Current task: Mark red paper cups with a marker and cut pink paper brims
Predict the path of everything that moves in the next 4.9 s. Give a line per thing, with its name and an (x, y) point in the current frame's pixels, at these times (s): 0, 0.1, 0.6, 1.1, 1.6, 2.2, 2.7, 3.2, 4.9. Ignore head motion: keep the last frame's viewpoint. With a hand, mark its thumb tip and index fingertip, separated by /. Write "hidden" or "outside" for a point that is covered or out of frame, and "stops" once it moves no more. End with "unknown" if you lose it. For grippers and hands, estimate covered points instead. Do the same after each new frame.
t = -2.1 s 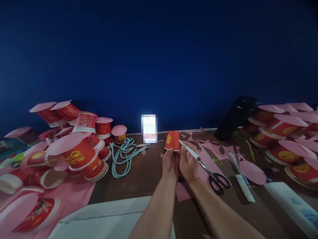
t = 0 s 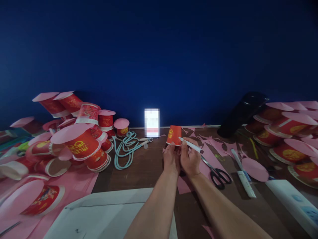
red paper cup: (174, 135) (175, 136) (175, 135) (176, 136) (177, 136) (177, 137) (176, 137) (175, 136) (182, 138)
white marker: (192, 145) (192, 146) (192, 145) (193, 144) (193, 144) (191, 147) (198, 147) (195, 146) (194, 146)
left hand: (175, 142)/(176, 141) (175, 142)/(176, 141) (175, 142)/(176, 142) (178, 142)/(179, 141) (179, 141)/(181, 142) (179, 143)/(181, 145) (174, 143)/(175, 143) (171, 143)/(172, 143) (173, 147)/(175, 149)
right hand: (184, 143)/(183, 139) (184, 143)/(183, 139) (185, 142)/(183, 138) (187, 142)/(185, 136) (187, 142)/(184, 136) (186, 143)/(185, 137) (194, 144)/(194, 137) (192, 143)/(192, 136) (193, 141)/(188, 139)

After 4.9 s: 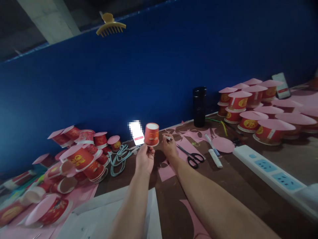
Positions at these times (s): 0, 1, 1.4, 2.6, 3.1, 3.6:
red paper cup: (152, 135) (150, 149) (144, 148) stops
white marker: (168, 139) (165, 142) (168, 123) (182, 146) (179, 168) (170, 166)
pink paper sheet with cutouts: (181, 156) (181, 156) (181, 156) (181, 156) (181, 156) (168, 159)
left hand: (147, 143)/(148, 144) (144, 156)/(143, 152) (141, 158)/(137, 151) (140, 161)/(136, 153) stops
right hand: (165, 135)/(163, 135) (160, 138)/(160, 137) (164, 121)/(164, 119) (184, 156)/(180, 147) (179, 173)/(175, 160) (169, 172)/(171, 167)

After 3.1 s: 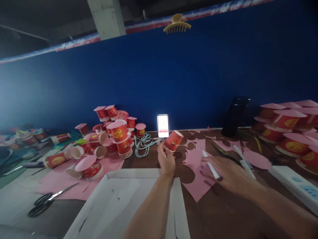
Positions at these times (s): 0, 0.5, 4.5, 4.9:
red paper cup: (173, 141) (174, 141) (181, 140) (179, 140)
white marker: (212, 166) (200, 163) (187, 166) (187, 166)
pink paper sheet with cutouts: (197, 169) (194, 157) (198, 166) (198, 166)
left hand: (168, 149)/(165, 142) (167, 149)/(165, 142) (178, 148)/(175, 146) (176, 148)/(172, 146)
right hand: (208, 172)/(204, 159) (196, 168)/(197, 165) unknown

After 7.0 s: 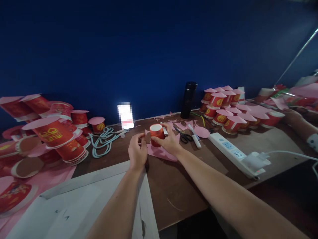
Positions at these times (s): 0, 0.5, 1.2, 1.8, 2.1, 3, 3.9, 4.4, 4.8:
red paper cup: (157, 135) (167, 132) (171, 130) (157, 135) (153, 139) (151, 142) (153, 140) (152, 143) (152, 142)
white marker: (165, 131) (177, 130) (181, 129) (167, 135) (162, 137) (160, 139) (160, 139) (178, 132) (165, 147)
pink paper sheet with cutouts: (162, 150) (156, 144) (157, 143) (155, 146) (150, 150) stops
left hand: (143, 139)/(144, 134) (149, 151)/(152, 150) (152, 145)/(150, 140) (141, 149)/(144, 152) (140, 146)/(142, 146) (132, 139)/(135, 135) (151, 139)/(154, 135) (153, 140)/(154, 137) (152, 139)/(154, 138)
right hand: (153, 137)/(160, 125) (166, 131)/(173, 123) (170, 129)/(177, 122) (155, 141)/(161, 127) (150, 144)/(155, 130) (150, 146)/(153, 132) (151, 146)/(153, 132) (172, 129)/(167, 127) (158, 152)/(155, 152)

